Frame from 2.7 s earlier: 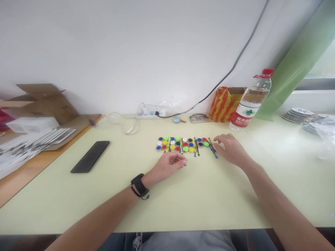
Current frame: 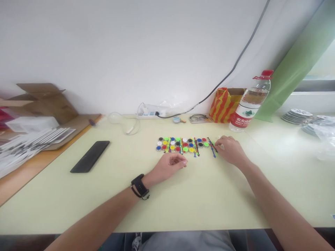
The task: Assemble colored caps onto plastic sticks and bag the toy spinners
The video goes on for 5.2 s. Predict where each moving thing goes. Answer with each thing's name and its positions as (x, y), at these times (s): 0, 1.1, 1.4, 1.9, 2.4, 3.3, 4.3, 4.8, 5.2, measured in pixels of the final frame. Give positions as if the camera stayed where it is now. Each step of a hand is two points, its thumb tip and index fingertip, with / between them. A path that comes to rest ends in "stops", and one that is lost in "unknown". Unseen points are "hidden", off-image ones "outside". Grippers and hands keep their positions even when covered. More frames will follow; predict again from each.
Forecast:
green cap: (206, 144) (206, 144) (206, 144) (206, 144) (206, 144) (190, 172) (185, 161) (185, 163) (187, 158)
green plastic stick: hidden hidden (218, 141) (221, 136) (219, 136) (196, 161) (186, 163) (187, 164) (189, 165)
red plastic stick: (214, 147) (214, 146) (217, 149) (227, 157) stops
left hand: (189, 164)/(187, 165) (189, 164)/(188, 165) (189, 164)/(188, 165) (189, 164)/(188, 165) (189, 164)/(188, 165) (193, 180)/(193, 170) (189, 166)/(192, 160) (187, 168)/(188, 165) (188, 163)/(187, 156)
right hand: (218, 146)/(217, 149) (220, 146)/(220, 150) (221, 140)/(222, 144) (218, 137)/(219, 137) (214, 138)/(215, 137) (196, 161)/(194, 161) (189, 163)/(191, 161) (191, 161)/(190, 159) (195, 154)/(194, 151)

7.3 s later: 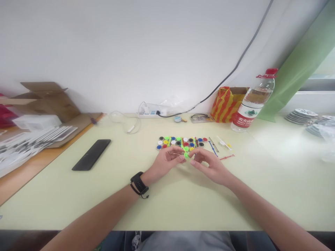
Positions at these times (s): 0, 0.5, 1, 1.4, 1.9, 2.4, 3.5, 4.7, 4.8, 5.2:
green cap: (186, 155) (185, 156) (186, 155) (184, 155) (187, 155) (185, 155) (184, 154) (217, 141) stops
green plastic stick: (187, 155) (186, 157) (187, 156) (185, 155) (187, 156) (186, 156) (185, 155) (214, 145) (215, 142) (215, 142)
left hand: (185, 158)/(185, 153) (185, 158)/(184, 153) (185, 158)/(186, 153) (185, 158)/(184, 152) (186, 159)/(185, 154) (186, 158)/(184, 153) (186, 158)/(183, 153) (188, 162)/(187, 155) (187, 161)/(187, 156) (188, 162)/(188, 161)
right hand: (192, 162)/(190, 158) (196, 168)/(202, 176) (194, 161)/(192, 161) (195, 156)/(197, 137) (194, 156)/(195, 160) (194, 157)/(194, 143) (196, 154)/(206, 171) (220, 143)/(222, 146) (220, 144)/(222, 146) (227, 158)/(227, 160)

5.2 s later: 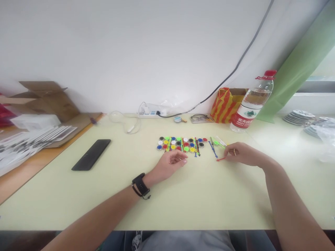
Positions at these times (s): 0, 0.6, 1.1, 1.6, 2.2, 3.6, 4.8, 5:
red cap: (205, 140) (205, 140) (205, 140) (205, 139) (207, 154) (187, 167) (185, 159) (184, 159)
red plastic stick: (223, 159) (220, 138) (213, 134) (212, 141) (213, 150) (217, 201) (192, 158) (191, 158)
left hand: (189, 162)/(188, 160) (189, 163)/(188, 162) (190, 163)/(188, 163) (190, 163)/(188, 164) (190, 165)/(189, 164) (191, 174)/(189, 169) (190, 165)/(192, 159) (189, 163)/(190, 159)
right hand: (227, 158)/(227, 160) (220, 142)/(216, 138) (217, 140)/(215, 139) (216, 145)/(211, 144) (217, 151)/(220, 154) (220, 200)/(209, 193) (190, 160)/(189, 162) (189, 162)/(189, 164)

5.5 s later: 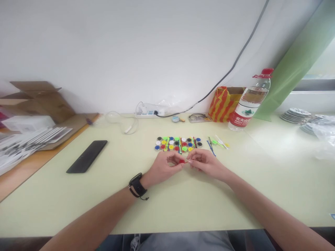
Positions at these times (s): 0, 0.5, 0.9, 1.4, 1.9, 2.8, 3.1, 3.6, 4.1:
left hand: (186, 165)/(186, 164) (187, 163)/(187, 159) (184, 159)/(182, 155) stops
right hand: (188, 162)/(188, 162) (193, 154)/(191, 148) (192, 159)/(195, 136) (194, 153)/(199, 163) (190, 159)/(188, 152) (190, 161)/(196, 165) (190, 162)/(188, 159) (192, 159)/(191, 141) (194, 152)/(196, 158)

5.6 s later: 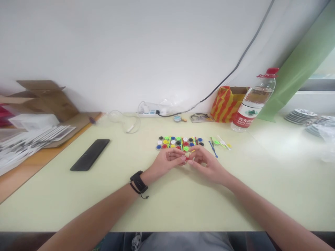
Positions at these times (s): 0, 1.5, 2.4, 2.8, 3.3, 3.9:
black plastic stick: (213, 144) (211, 141) (211, 142) (211, 144) (209, 138) (207, 144)
left hand: (186, 159)/(186, 156) (190, 164)/(189, 164) stops
right hand: (189, 162)/(189, 155) (216, 150)/(213, 151) (217, 147)/(213, 146) (218, 147)/(216, 149) (216, 142)/(215, 144) (213, 146)/(212, 148)

